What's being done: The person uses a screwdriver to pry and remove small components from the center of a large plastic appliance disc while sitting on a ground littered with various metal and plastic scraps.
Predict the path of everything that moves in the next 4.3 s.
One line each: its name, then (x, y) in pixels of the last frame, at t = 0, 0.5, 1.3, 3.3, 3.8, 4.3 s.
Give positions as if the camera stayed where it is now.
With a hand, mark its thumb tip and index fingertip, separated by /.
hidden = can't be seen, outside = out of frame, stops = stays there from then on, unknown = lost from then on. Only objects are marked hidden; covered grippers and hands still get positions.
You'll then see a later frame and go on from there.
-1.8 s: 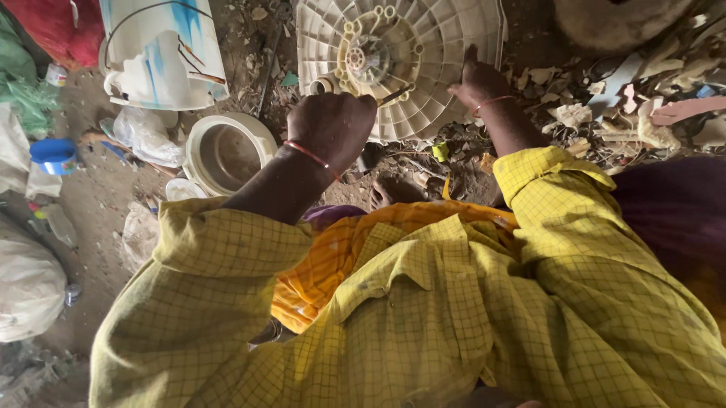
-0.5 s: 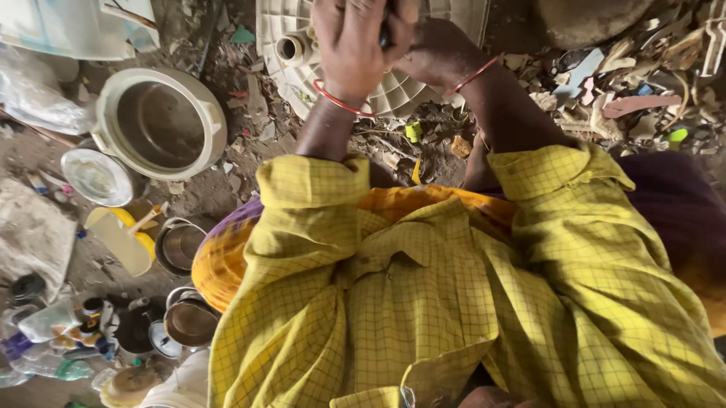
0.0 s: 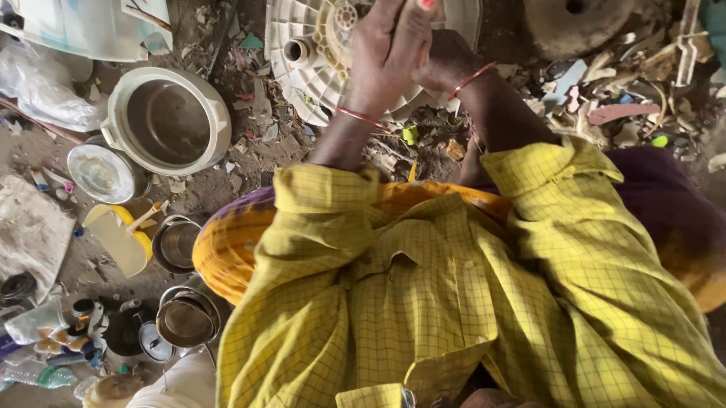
large round ribbed white plastic appliance disc: (369, 32) (369, 32) (369, 32) hidden (394, 12) hidden
long screwdriver with green handle: hidden hidden (397, 65) (384, 54) (405, 50) (377, 65)
left hand: (416, 7)/(424, 10) (390, 113)/(401, 94) (391, 93)/(386, 69) (372, 71)/(354, 85) (389, 77)/(377, 83) (332, 20)/(319, 2)
right hand: (412, 63)/(413, 61) (387, 91)/(383, 67) (400, 74)/(401, 64) unknown

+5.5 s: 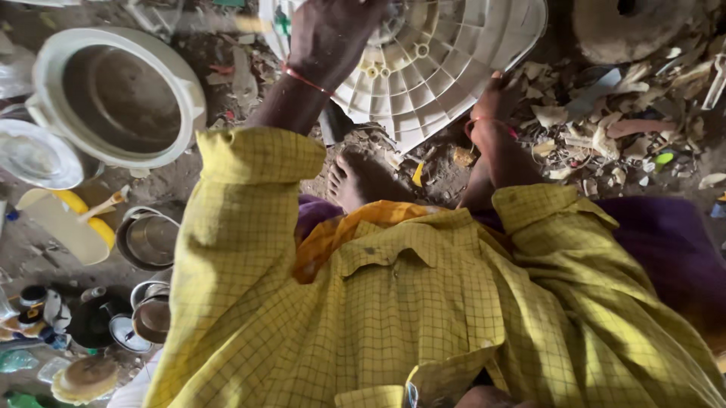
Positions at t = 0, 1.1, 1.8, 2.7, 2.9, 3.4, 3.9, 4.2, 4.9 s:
long screwdriver with green handle: (252, 24) hidden hidden hidden hidden (355, 82) (342, 103) (336, 110) (326, 117)
left hand: (371, 3)/outside (355, 88)/(353, 40) (351, 85)/(359, 53) (354, 87)/(359, 55) (345, 73)/(355, 65) (322, 99)/(315, 97) (324, 109)/(318, 114) (324, 124)/(318, 119) (324, 114)/(301, 133)
right hand: (502, 68)/(504, 75) (376, 78)/(377, 66) (380, 83)/(380, 71) (380, 83)/(382, 73) (376, 81)/(375, 67) (371, 83)/(361, 60) (362, 91)/(365, 92) (358, 94)/(359, 97) (360, 101)/(359, 106)

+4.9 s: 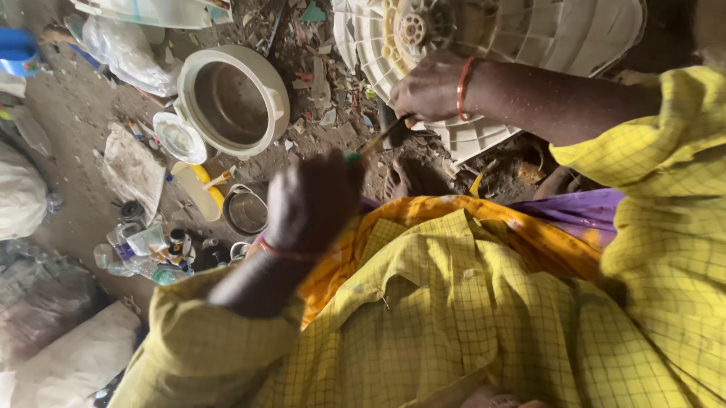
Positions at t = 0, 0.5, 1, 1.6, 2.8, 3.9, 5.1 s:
large round ribbed white plastic appliance disc: (474, 40) (474, 40) (472, 40) (476, 55) (474, 56) (428, 54) (435, 21)
long screwdriver with green handle: (372, 144) (369, 169) (377, 136) (371, 139) (374, 158) hidden hidden
left hand: (361, 160)/(337, 179) (340, 198)/(337, 174) (343, 177)/(338, 154) (344, 172)/(337, 164) (344, 183)/(352, 188) unknown
right hand: (415, 114)/(414, 117) (408, 125)/(407, 106) (386, 32)/(395, 32) (382, 50)/(398, 46) (379, 43)/(397, 42) (370, 91)/(387, 55) (403, 81)/(406, 67)

